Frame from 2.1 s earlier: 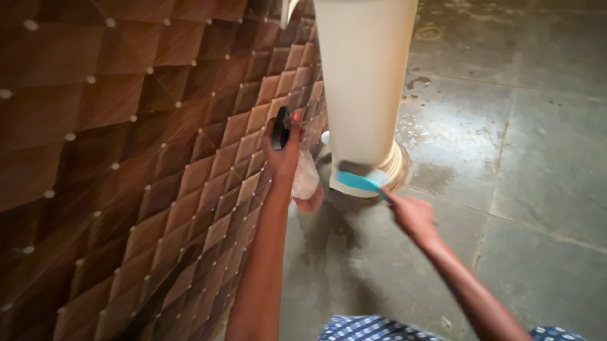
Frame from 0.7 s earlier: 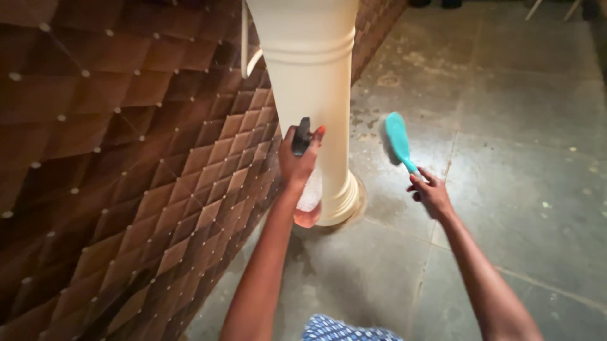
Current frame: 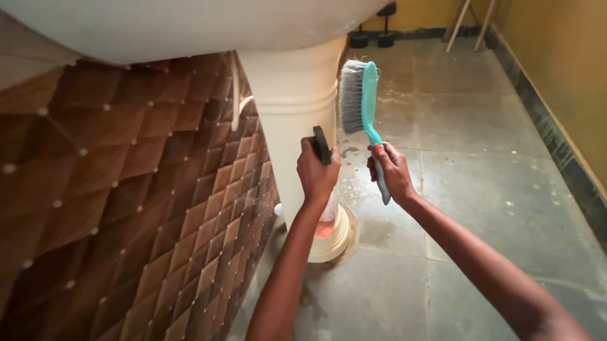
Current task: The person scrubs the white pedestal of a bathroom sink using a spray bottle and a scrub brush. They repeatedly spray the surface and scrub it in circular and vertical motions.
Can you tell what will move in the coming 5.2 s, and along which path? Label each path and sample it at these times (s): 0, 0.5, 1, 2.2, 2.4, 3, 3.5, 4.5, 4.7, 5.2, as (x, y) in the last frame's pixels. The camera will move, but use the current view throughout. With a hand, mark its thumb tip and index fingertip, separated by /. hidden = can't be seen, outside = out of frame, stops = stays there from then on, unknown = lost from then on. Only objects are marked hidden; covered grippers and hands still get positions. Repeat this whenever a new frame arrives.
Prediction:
clear spray bottle with black trigger: (325, 194) (335, 179) (375, 166) (404, 147) (405, 144) (364, 160) (327, 186) (374, 163) (376, 168) (396, 151)
turquoise scrub brush: (366, 118) (367, 117) (372, 113) (375, 135) (380, 139) (383, 135) (362, 162) (370, 124) (356, 197) (363, 116)
left hand: (337, 147)/(319, 144) (338, 134)/(324, 138) (382, 120)/(362, 130) (402, 97)/(388, 114) (405, 92)/(384, 94) (344, 114)/(336, 129) (299, 145)/(274, 156) (353, 108)/(338, 116) (351, 114)/(342, 125) (382, 88)/(367, 97)
right hand: (378, 147)/(370, 152) (365, 146)/(359, 147) (375, 138)/(367, 142) (383, 157)/(375, 162) (390, 158)/(383, 162) (388, 156)/(385, 150) (361, 170)/(359, 176) (377, 141)/(367, 145) (357, 206)/(355, 211) (373, 140)/(363, 141)

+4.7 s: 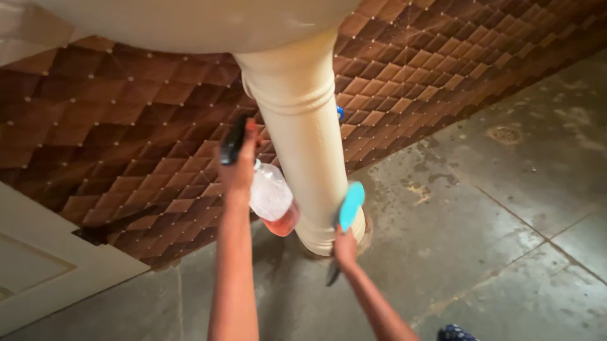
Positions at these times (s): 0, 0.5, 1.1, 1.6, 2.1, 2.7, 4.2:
clear spray bottle with black trigger: (267, 186) (268, 179) (270, 194) (275, 201) (276, 202) (268, 198) (271, 196)
turquoise scrub brush: (348, 216) (338, 136) (335, 143) (349, 174) (336, 132) (322, 93) (349, 138)
left hand: (252, 126)/(257, 133) (266, 114)/(267, 117) (271, 133)/(276, 139) (278, 134)/(279, 141) (282, 137)/(283, 149) (270, 131)/(273, 143) (271, 129)/(274, 142)
right hand: (340, 223)/(340, 228) (328, 165)/(329, 162) (327, 171)/(326, 164) (339, 186)/(336, 191) (331, 157)/(341, 140) (309, 126)/(306, 122) (340, 157)/(341, 156)

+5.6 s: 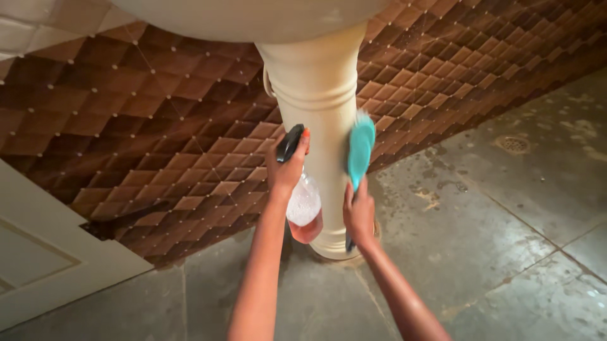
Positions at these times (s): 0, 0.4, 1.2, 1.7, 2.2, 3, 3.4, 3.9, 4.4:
clear spray bottle with black trigger: (302, 193) (306, 192) (291, 193) (297, 189) (292, 189) (296, 187) (299, 191) (297, 170) (314, 156)
turquoise scrub brush: (358, 165) (363, 209) (359, 98) (423, 53) (425, 42) (427, 6) (466, 7) (405, 97) (414, 144)
left hand: (308, 130)/(305, 146) (309, 131)/(307, 148) (289, 131)/(289, 141) (294, 127)/(297, 142) (290, 127)/(290, 136) (296, 127)/(296, 135) (296, 131)/(296, 146) (308, 121)/(296, 127) (336, 107)/(311, 115)
right hand: (349, 185)/(354, 177) (356, 214)/(353, 220) (355, 132)/(377, 103) (452, 66)/(463, 42) (408, 87)/(403, 66) (406, 45)/(435, 5) (450, 52)/(466, 19) (396, 131)/(406, 107) (406, 167)/(401, 162)

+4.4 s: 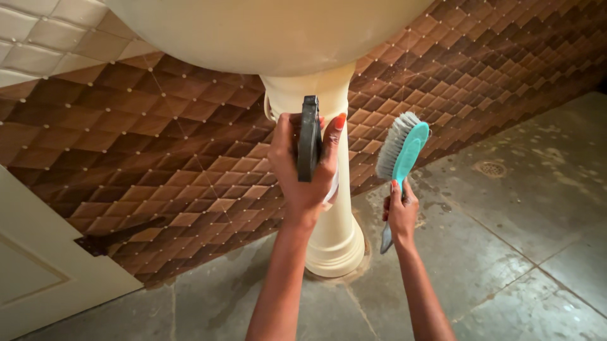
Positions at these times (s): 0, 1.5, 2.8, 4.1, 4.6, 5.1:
clear spray bottle with black trigger: (319, 166) (244, 184) (253, 185) (256, 184) (263, 186) (272, 189)
turquoise scrub brush: (401, 163) (268, 81) (290, 87) (307, 100) (334, 80) (385, 64)
left hand: (338, 124)/(316, 130) (216, 111)/(216, 126) (222, 113)/(225, 124) (231, 112)/(236, 126) (240, 112)/(245, 130) (254, 124)/(257, 131)
right hand: (395, 184)/(390, 179) (306, 119)/(313, 93) (320, 119)/(331, 96) (341, 125)/(336, 105) (360, 108)/(365, 83) (384, 108)/(392, 91)

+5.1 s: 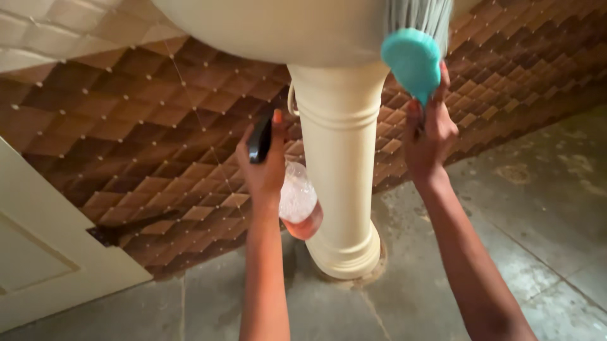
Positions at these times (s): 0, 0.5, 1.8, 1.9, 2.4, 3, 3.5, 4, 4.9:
clear spray bottle with black trigger: (292, 189) (299, 193) (358, 199) (355, 201) (340, 174) (329, 167) (369, 160) (402, 163) (414, 166)
turquoise scrub brush: (417, 63) (366, 155) (384, 209) (381, 186) (375, 236) (365, 237) (389, 133) (389, 120) (372, 139)
left hand: (277, 121)/(279, 129) (292, 122)/(295, 132) (372, 145)/(360, 160) (365, 136)/(355, 153) (350, 107)/(341, 127) (332, 107)/(323, 123) (374, 103)/(366, 117) (404, 101)/(394, 118) (412, 113)/(398, 127)
right hand: (412, 109)/(424, 91) (377, 180)/(385, 156) (381, 216)/(375, 222) (377, 201)/(370, 205) (374, 235)/(373, 241) (368, 245)/(368, 251) (393, 158)/(399, 143) (398, 146)/(398, 128) (377, 161)/(376, 151)

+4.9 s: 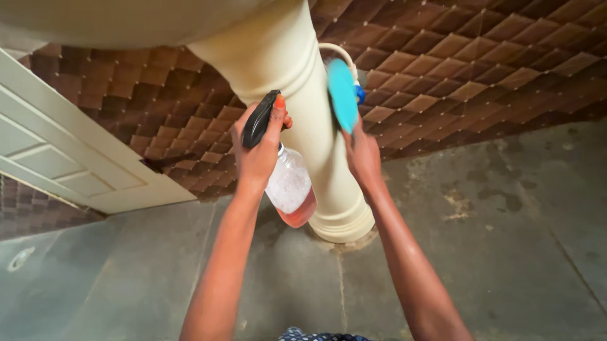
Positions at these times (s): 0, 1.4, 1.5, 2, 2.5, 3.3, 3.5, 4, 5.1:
clear spray bottle with black trigger: (284, 172) (238, 184) (236, 190) (223, 189) (209, 181) (228, 189) (228, 193) (231, 193) (218, 189)
turquoise scrub brush: (345, 108) (319, 64) (322, 62) (364, 168) (304, 115) (313, 61) (348, 153) (323, 70) (355, 159)
left hand: (280, 105)/(284, 117) (238, 115)/(235, 126) (232, 116)/(233, 127) (211, 118)/(218, 130) (187, 109)/(198, 123) (215, 116)/(220, 129) (213, 119)/(221, 129) (221, 121)/(227, 135) (204, 120)/(212, 136)
right hand: (346, 138)/(352, 123) (325, 108)/(341, 74) (328, 104)/(340, 75) (358, 184)/(361, 167) (280, 179)/(308, 148) (323, 114)/(332, 84) (349, 171)/(350, 158) (339, 119)/(345, 92) (355, 186)/(358, 172)

